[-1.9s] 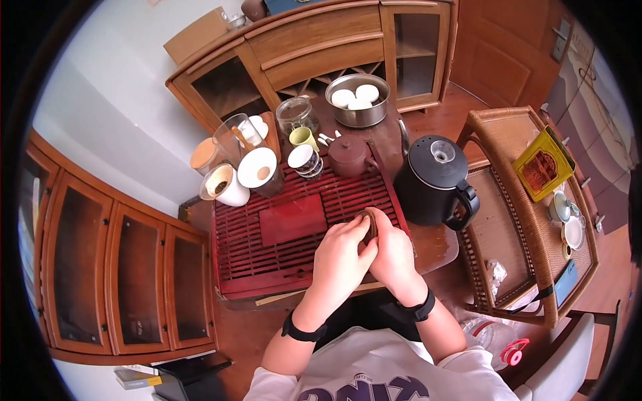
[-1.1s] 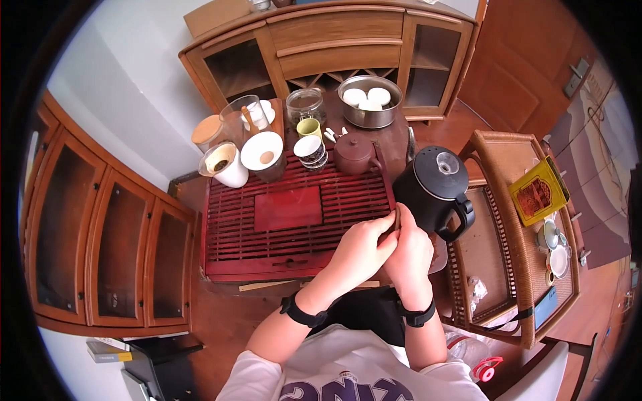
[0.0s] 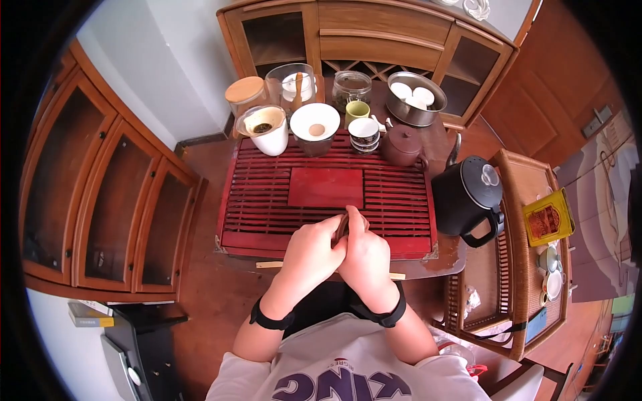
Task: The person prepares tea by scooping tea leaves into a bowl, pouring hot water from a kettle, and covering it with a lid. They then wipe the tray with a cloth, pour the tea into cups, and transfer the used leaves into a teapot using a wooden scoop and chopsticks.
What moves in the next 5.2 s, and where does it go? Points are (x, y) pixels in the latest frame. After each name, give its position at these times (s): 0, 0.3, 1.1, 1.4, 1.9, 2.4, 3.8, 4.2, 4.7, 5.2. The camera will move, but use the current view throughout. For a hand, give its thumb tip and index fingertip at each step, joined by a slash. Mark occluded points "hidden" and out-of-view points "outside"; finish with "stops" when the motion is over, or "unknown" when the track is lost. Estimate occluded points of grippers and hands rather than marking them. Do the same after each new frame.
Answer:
folded brown tea cloth: (342, 227) (326, 227) (280, 223) (265, 222) (255, 218) (242, 214) (296, 219) (351, 216) (400, 219) (422, 222)
left hand: (348, 237)/(348, 229) (329, 236)/(329, 225) (284, 230)/(285, 222) (269, 227)/(267, 222) (256, 226)/(252, 216) (242, 222)/(239, 213) (295, 221)/(293, 213) (352, 229)/(345, 205) (400, 234)/(400, 203) (422, 234)/(424, 206)
right hand: (340, 238)/(353, 205) (325, 237)/(337, 205) (282, 238)/(289, 203) (267, 236)/(272, 201) (254, 234)/(261, 198) (239, 228)/(245, 194) (290, 226)/(295, 193) (342, 228)/(350, 193) (392, 229)/(403, 196) (415, 232)/(425, 200)

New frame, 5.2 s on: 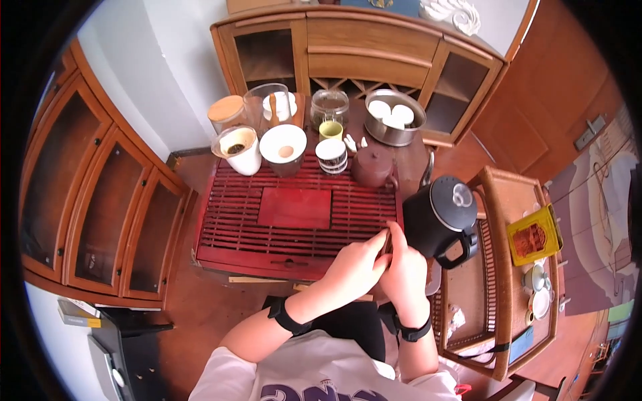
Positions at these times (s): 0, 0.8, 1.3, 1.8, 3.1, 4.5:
folded brown tea cloth: (387, 244) (366, 247) (341, 248) (262, 248) hidden (308, 248)
left hand: (386, 257)/(390, 228) (365, 256)/(364, 227) (333, 252)/(335, 225) (249, 251)/(251, 229) (211, 238)/(203, 217) (306, 265)/(298, 224)
right hand: (381, 254)/(391, 222) (359, 275)/(376, 225) (359, 260)/(373, 241) (357, 258)/(366, 251) (358, 257)/(364, 254) (302, 262)/(306, 238)

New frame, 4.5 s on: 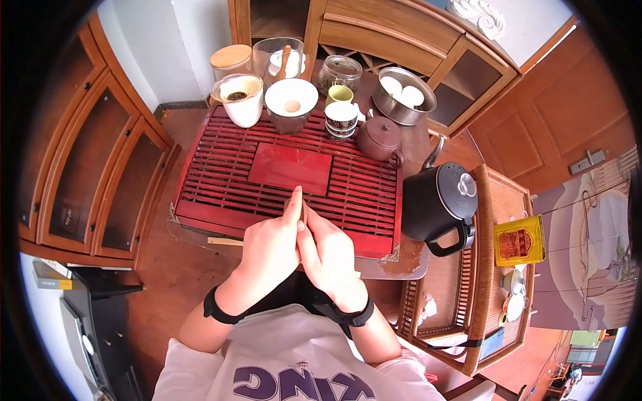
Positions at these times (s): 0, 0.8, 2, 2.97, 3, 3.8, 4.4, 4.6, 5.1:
folded brown tea cloth: (304, 214) (332, 223) (328, 207) (303, 177) (296, 172) (292, 181) (285, 180) (268, 159) (289, 172)
left hand: (297, 232)/(295, 186) (253, 210)/(258, 188) (256, 206)/(255, 179) (259, 207)/(251, 167) (260, 207)/(249, 167) (257, 202)/(242, 164) (255, 202)/(235, 159) stops
right hand: (297, 227)/(303, 202) (333, 223)/(340, 204) (332, 208)/(339, 188) (317, 189)/(309, 172) (311, 185)/(301, 168) (302, 189)/(294, 182) (299, 194)/(288, 183) (284, 170)/(274, 165) (298, 182)/(287, 175)

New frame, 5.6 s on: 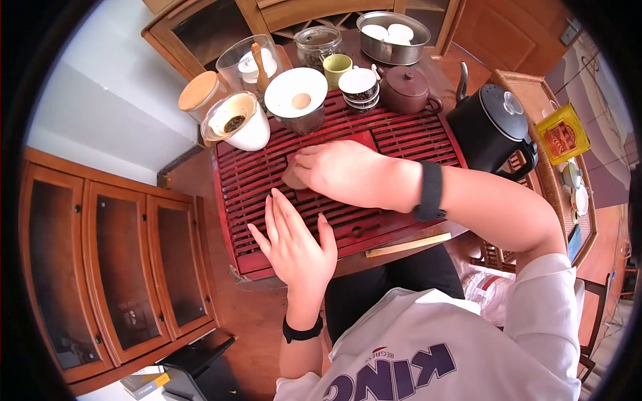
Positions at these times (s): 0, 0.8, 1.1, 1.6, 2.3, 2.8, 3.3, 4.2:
folded brown tea cloth: (297, 174) (359, 167) (385, 148) (391, 142) (381, 195) (406, 190) (414, 193) (417, 192)
glass pitcher with white funnel strainer: (298, 100) (298, 100) (298, 100) (298, 100) (298, 100) (298, 100) (305, 102) (388, 134)
right hand: (320, 182)/(307, 172) (361, 163)/(373, 155) (386, 147)/(395, 145) (392, 141)/(402, 140) (400, 216)/(388, 197) (421, 210)/(412, 195) (423, 211)/(425, 195) (423, 209)/(425, 196)

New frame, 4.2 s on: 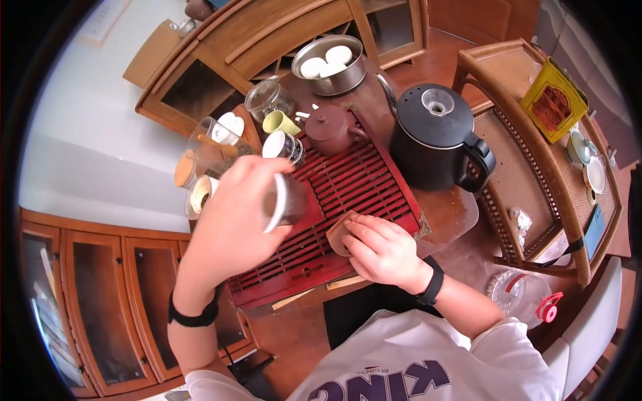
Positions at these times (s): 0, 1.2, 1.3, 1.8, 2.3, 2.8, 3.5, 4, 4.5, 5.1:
folded brown tea cloth: (343, 234) (353, 250) (343, 244) (295, 212) (256, 185) (254, 176) (262, 193) (274, 237) (291, 264) (283, 247)
glass pitcher with white funnel strainer: (281, 200) (374, 159) (358, 166) (363, 163) stops
left hand: (280, 225)/(284, 168) (361, 203)/(363, 143) (344, 231)/(340, 192) (281, 245)/(278, 224) (245, 197)/(239, 170) (248, 191)/(245, 177) (254, 213)/(258, 210) (272, 259)/(273, 255) (288, 289)/(285, 271) (284, 275)/(281, 254)
right hand: (354, 248)/(350, 237) (356, 248)/(348, 238) (355, 248)/(346, 238) (293, 238)/(279, 233) (263, 191)/(255, 183) (266, 186)/(264, 183) (279, 201)/(277, 200) (290, 249)/(285, 244) (308, 285)/(297, 270) (307, 271)/(293, 251)

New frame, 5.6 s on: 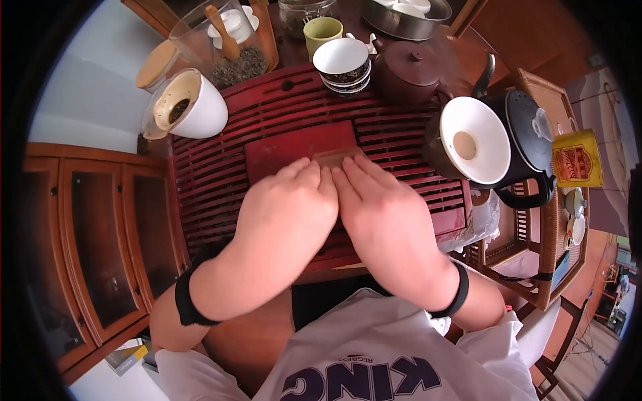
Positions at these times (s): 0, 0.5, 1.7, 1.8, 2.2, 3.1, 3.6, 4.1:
folded brown tea cloth: (336, 160) (348, 225) (331, 127) (331, 130) (334, 194) (280, 217) (299, 255) (345, 200)
left hand: (309, 201)/(316, 175) (320, 270)/(332, 239) (303, 172)/(313, 147) (303, 174)/(313, 147) (303, 240)/(315, 206) (253, 264)/(262, 232) (276, 301)/(283, 272) (324, 245)/(331, 216)
right hand: (355, 207)/(343, 169) (368, 273)/(352, 233) (356, 173)/(341, 132) (355, 180)/(341, 138) (353, 247)/(340, 202) (290, 264)/(284, 228) (313, 307)/(304, 271) (370, 256)/(358, 214)

